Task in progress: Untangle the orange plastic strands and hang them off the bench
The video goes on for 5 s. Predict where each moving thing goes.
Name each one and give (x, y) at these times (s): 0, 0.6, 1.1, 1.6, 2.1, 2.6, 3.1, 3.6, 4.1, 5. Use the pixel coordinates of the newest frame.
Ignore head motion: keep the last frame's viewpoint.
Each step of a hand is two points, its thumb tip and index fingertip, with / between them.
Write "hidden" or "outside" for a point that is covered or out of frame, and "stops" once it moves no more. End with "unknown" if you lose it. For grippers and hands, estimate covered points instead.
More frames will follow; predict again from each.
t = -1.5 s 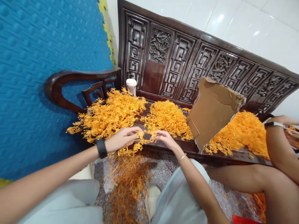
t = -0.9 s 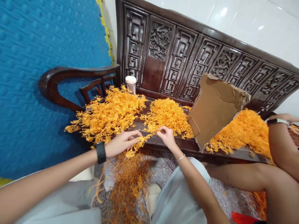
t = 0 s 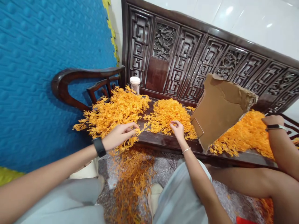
orange plastic branching strand: (131, 139) (146, 138) (145, 139) (134, 143) (135, 136) (141, 137) (142, 137) (143, 137) (148, 137) (130, 138)
left hand: (138, 131)/(139, 131) (147, 136)/(150, 137) (150, 134)/(150, 135) (142, 136)/(142, 133) (139, 141)/(141, 129) (146, 136)/(145, 136) (148, 132)/(143, 135) (148, 132)/(146, 131) (153, 136)/(146, 140) (135, 135)/(133, 135)
right hand: (171, 124)/(171, 123) (161, 134)/(156, 131) (159, 137)/(158, 138) (182, 124)/(181, 125) (173, 123)/(174, 122) (162, 130)/(158, 126) (158, 139)/(154, 130) (160, 131)/(159, 134) (168, 126)/(169, 129) (180, 124)/(178, 123)

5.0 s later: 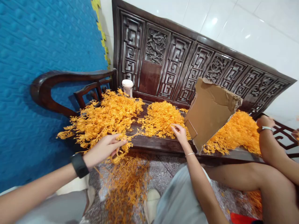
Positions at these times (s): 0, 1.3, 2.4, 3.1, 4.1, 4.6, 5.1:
orange plastic branching strand: (122, 145) (140, 152) (141, 154) (128, 147) (141, 142) (137, 144) (124, 146)
left hand: (128, 142)/(126, 141) (142, 151)/(136, 157) (145, 151)/(141, 159) (129, 144)/(128, 148) (140, 141)/(137, 145) (137, 146)/(138, 145) (128, 140)/(129, 142)
right hand: (174, 127)/(172, 126) (151, 145)/(151, 145) (179, 122)/(178, 123) (158, 131)/(157, 129) (151, 138)/(150, 139) (164, 131)/(163, 132) (166, 129)/(166, 127)

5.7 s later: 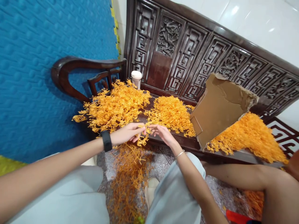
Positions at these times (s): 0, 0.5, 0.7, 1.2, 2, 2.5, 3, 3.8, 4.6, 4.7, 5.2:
orange plastic branching strand: (143, 134) (143, 133) (142, 135) (147, 134) (130, 137) (139, 127) (152, 130) stops
left hand: (148, 129)/(146, 135) (147, 132)/(143, 139) (148, 133)/(143, 140) (152, 131)/(146, 137) (134, 137)/(128, 144) (148, 129)/(140, 129) (160, 130)/(161, 126) (156, 130)/(151, 132) (153, 134)/(149, 137) (153, 134)/(150, 137) (152, 133)/(149, 134)
right hand: (156, 127)/(149, 128) (153, 131)/(152, 133) (156, 129)/(156, 132) (160, 125)/(160, 129) (169, 123)/(170, 124) (158, 126)/(155, 125) (158, 129)/(157, 129) (159, 130)/(158, 130) (153, 137)/(155, 136) (153, 138)/(155, 138) (152, 136)/(154, 140)

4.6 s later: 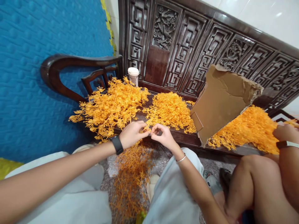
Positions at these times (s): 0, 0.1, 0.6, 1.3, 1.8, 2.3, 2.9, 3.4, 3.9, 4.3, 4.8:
orange plastic branching strand: (147, 130) (147, 131) (147, 129) (134, 123) (139, 126) (134, 134) (135, 136) (134, 136) (148, 145) (150, 140) (150, 140)
left hand: (150, 132)/(145, 135) (150, 132)/(146, 135) (149, 131)/(146, 132) (142, 123)/(133, 128) (148, 124)/(142, 129) (141, 113)/(139, 124) (144, 119)/(141, 130) (147, 125)/(138, 133) (156, 133)/(147, 141) (158, 130)/(149, 137) (156, 130)/(147, 137)
right hand: (150, 135)/(152, 134) (150, 136)/(152, 136) (149, 134)/(152, 138) (150, 132)/(149, 135) (150, 126)/(149, 128) (165, 119)/(166, 119) (148, 126)/(143, 122) (155, 128)/(155, 129) (171, 128)/(168, 128) (172, 125)/(170, 124) (177, 123)/(174, 124)

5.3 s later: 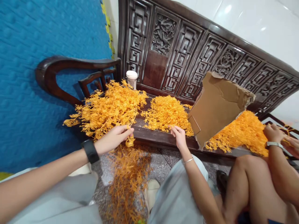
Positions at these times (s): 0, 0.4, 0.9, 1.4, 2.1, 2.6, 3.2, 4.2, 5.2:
orange plastic branching strand: (130, 135) (139, 131) (141, 134) (142, 135) (142, 137) (142, 138) (142, 138) (147, 136) (147, 138)
left hand: (135, 130)/(131, 138) (147, 135)/(145, 132) (146, 133)/(142, 139) (148, 135)/(148, 138) (146, 138)/(140, 142) (147, 138)/(139, 142) (144, 139)/(138, 143) (149, 135)/(143, 139) (153, 137)/(150, 140)
right hand: (171, 127)/(168, 129) (145, 134)/(147, 140) (154, 132)/(149, 133) (152, 134)/(148, 134) (148, 139)/(149, 145) (146, 140)/(142, 141) (144, 141)/(149, 146) (149, 138)/(151, 144) (152, 143)/(150, 140)

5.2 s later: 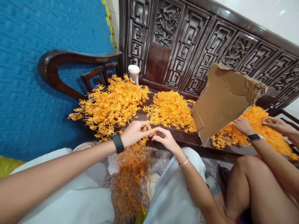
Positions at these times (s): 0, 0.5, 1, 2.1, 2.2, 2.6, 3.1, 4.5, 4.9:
orange plastic branching strand: (148, 132) (141, 134) (135, 133) (143, 135) (143, 138) (145, 131) (142, 129) (139, 120) (123, 125)
left hand: (154, 131)/(150, 134) (153, 131)/(146, 137) (146, 126)/(141, 132) (151, 123)/(154, 124) (151, 123)/(153, 125) (144, 115)/(141, 121) (142, 115)/(137, 124) (147, 121)/(142, 130) (131, 127)/(125, 136)
right hand: (152, 137)/(151, 134) (172, 120)/(169, 121) unknown

